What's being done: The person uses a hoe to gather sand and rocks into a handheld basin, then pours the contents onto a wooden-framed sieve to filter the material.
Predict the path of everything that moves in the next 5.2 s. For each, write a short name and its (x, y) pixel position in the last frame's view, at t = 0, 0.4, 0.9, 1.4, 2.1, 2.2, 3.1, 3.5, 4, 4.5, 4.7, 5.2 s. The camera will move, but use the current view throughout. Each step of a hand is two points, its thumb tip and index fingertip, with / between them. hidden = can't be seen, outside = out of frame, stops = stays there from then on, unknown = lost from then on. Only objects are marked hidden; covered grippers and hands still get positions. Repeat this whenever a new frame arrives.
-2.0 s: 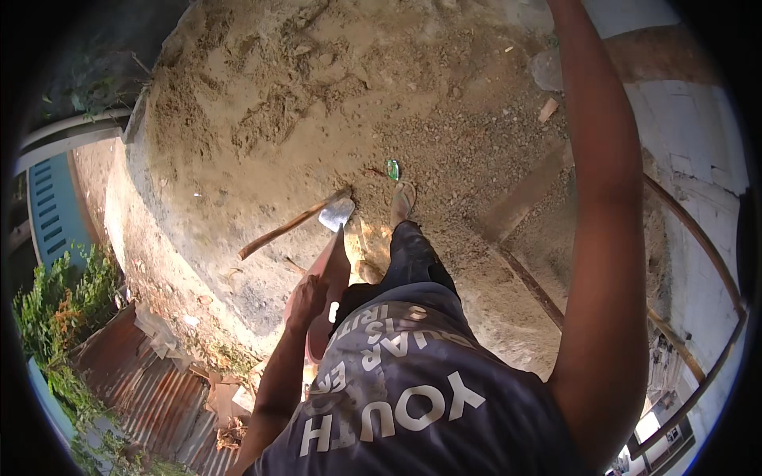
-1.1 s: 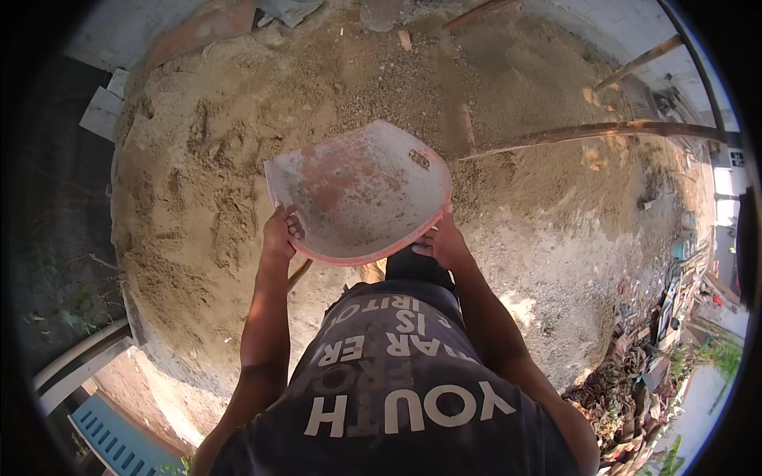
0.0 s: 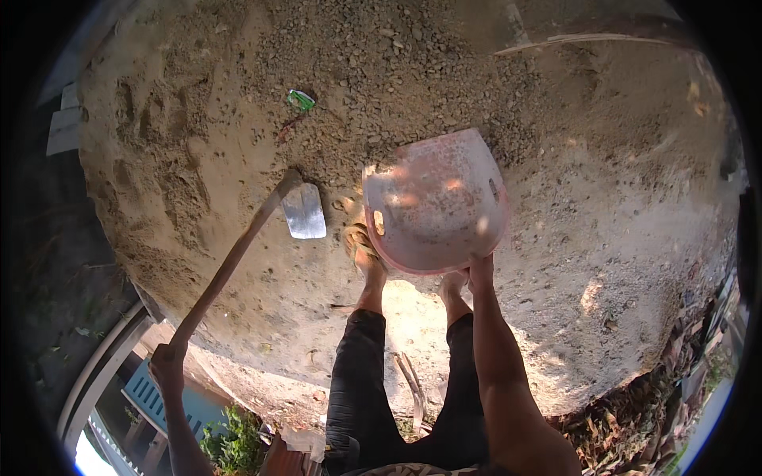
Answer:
wooden-handled hoe: (242, 246) (251, 259) (279, 295) (420, 113) outside (407, 15) outside (437, 14) (438, 173) outside outside (465, 160)
left hand: (181, 345)/(174, 353) (207, 355)/(202, 361) (275, 437)/(276, 438) (403, 411)/(391, 401) (436, 34)/(420, 55) (436, 105)/(415, 123) outside (508, 50)/(498, 60) (445, 412)/(435, 420) (369, 26)/(356, 35) (375, 28)/(368, 34) (492, 344)/(474, 343)
right hand: (469, 248)/(475, 238) (436, 281)/(452, 263) (341, 299)/(361, 299) (360, 88)/(381, 94) outside (371, 2)/outside outside (421, 3)/outside (416, 201)/(435, 180) outside outside (434, 164)/(455, 162)

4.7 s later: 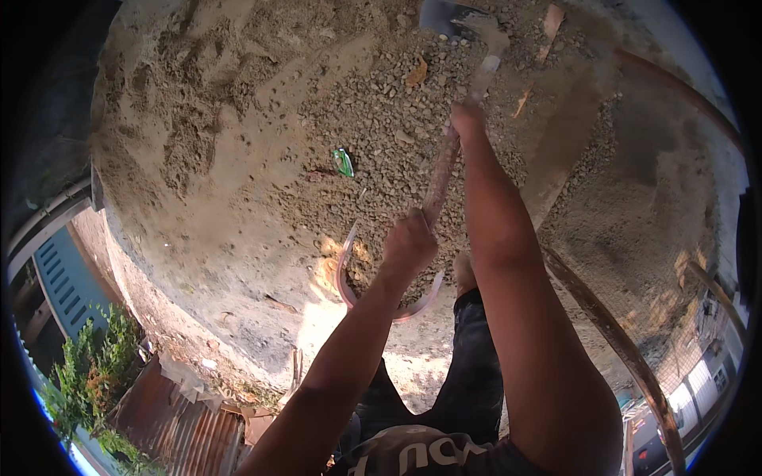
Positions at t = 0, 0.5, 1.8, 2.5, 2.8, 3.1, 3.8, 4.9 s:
wooden-handled hoe: (462, 117) (413, 275) (396, 320) (528, 197) (455, 250) (411, 313) (445, 248) (464, 333)
left hand: (423, 234)/(416, 221) (379, 407)/(369, 401) (337, 445)/(330, 438) (513, 352)/(507, 347) (391, 396)/(386, 393) (338, 439)/(331, 428) (381, 376)/(377, 371) (329, 416)/(328, 398)
right hand: (454, 105)/(457, 111) (392, 299)/(404, 299) (358, 360)/(361, 364) (518, 235)/(526, 206) (434, 291)/(456, 284) (375, 366)/(385, 363) (416, 293)/(418, 295) (457, 407)/(463, 404)

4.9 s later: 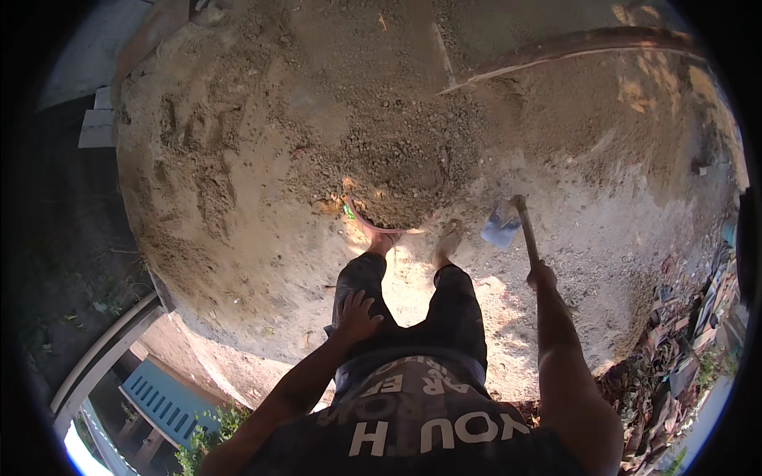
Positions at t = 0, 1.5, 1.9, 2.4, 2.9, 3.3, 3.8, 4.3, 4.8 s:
pink plastic scoop basin: (393, 196) (397, 189) (394, 190) (427, 258) (612, 372) (635, 394) (622, 384) (620, 390) (631, 401)
wooden-handled hoe: (526, 230) (491, 328) stops
left hand: (379, 318)/(371, 298) (339, 187)/(350, 193) (339, 200)/(351, 200) (341, 237)/(352, 234) (618, 299)/(607, 286) (663, 319)/(650, 325) (646, 347)/(641, 346) (640, 358)/(639, 357) (651, 375)/(649, 371)
right hand: (536, 273)/(541, 267) (438, 166)/(445, 177) (423, 198)/(428, 202) (457, 270)/(446, 277) (601, 369)/(575, 358) (605, 404)/(591, 386) (572, 391)/(570, 377) (586, 397)/(588, 390) (597, 411)/(599, 405)

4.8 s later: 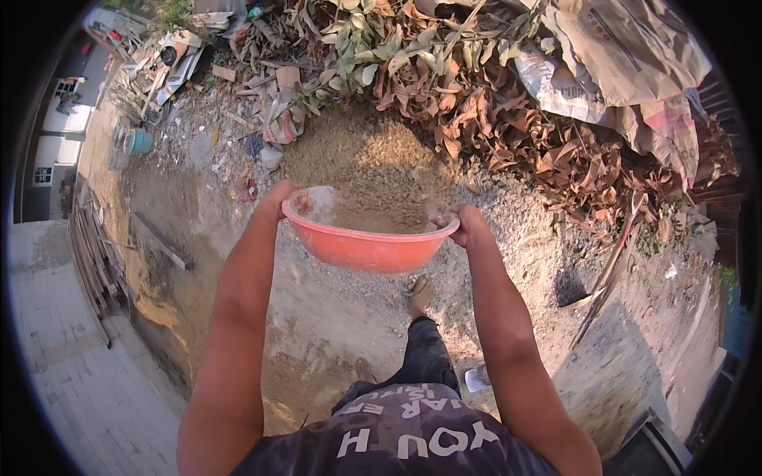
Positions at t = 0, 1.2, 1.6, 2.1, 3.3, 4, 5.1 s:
pink plastic scoop basin: (370, 232) (269, 250) (428, 344) (494, 450) (510, 429) (420, 450) (320, 398)
wooden-handled hoe: (479, 378) (479, 378) (479, 378) (479, 378) hidden hidden (501, 380)
left hand: (301, 186)/(308, 195) (275, 298)/(273, 289) (401, 426)/(415, 415) outside (517, 466)/(527, 461) outside (519, 383)/(528, 377)
right hand: (452, 207)/(440, 206) (386, 418)/(388, 416) (384, 434)/(391, 430) outside outside outside (310, 435)/(306, 432)

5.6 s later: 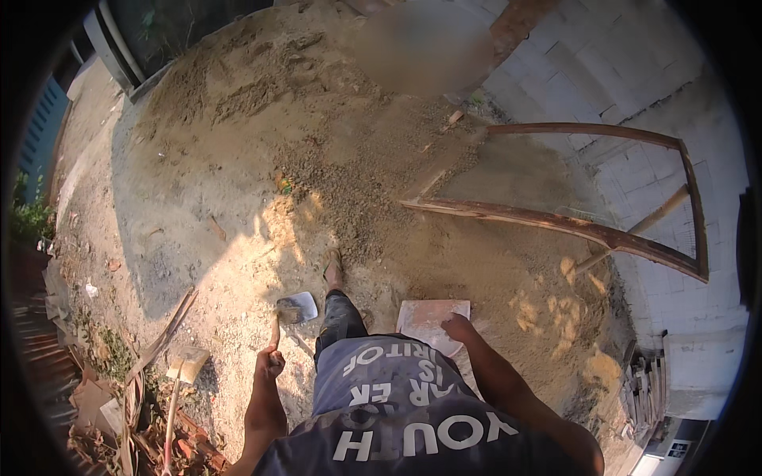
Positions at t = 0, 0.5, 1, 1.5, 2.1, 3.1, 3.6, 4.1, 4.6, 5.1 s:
wooden-handled hoe: (275, 333) (253, 282) (321, 187) (375, 228) (367, 239) (353, 208) (330, 196) (324, 138) (397, 71) (428, 76)
thin wooden slat: (446, 127) (446, 127) (446, 127) (446, 127) (446, 127) (446, 127) (446, 127) (446, 127) (446, 127) (434, 138)
left hand: (269, 346)/(270, 348) (257, 305)/(254, 308) (266, 209)/(264, 192) (332, 179)/(337, 172) (327, 174)/(328, 173) (302, 152)/(305, 151) (271, 139)/(272, 136) (291, 83)/(288, 80) (365, 52)/(367, 50) (411, 46)/(410, 41)
right hand: (441, 324)/(444, 324) (379, 313)/(384, 313) (354, 225)/(360, 234) (388, 235)/(380, 237) (374, 233)/(369, 232) (352, 204)/(346, 206) (328, 188)/(325, 190) (326, 146)/(323, 147) (404, 149)/(410, 157) (420, 147)/(423, 155)

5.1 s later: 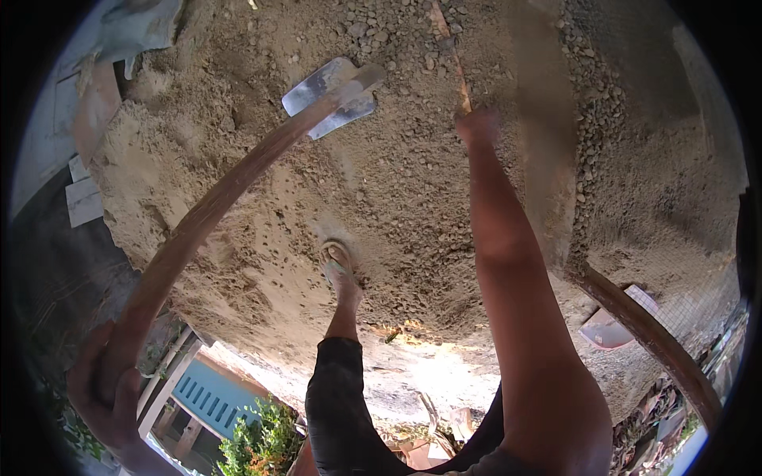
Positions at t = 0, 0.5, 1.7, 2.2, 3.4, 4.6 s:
wooden-handled hoe: (232, 184) (229, 164) (446, 338) outside (523, 1) (551, 49)
thin wooden slat: (455, 59) (472, 162) (557, 318) (557, 318) (557, 318) hidden
left hand: (134, 377)/(102, 330) (105, 333)/(87, 291) outside/(332, 466) (505, 148)/(493, 137) (565, 220)/(552, 206) (562, 304)/(550, 285)
right hand: (462, 112)/(480, 113) (507, 274)/(513, 263) (430, 304)/(439, 305) outside outside (488, 22)/(499, 30)

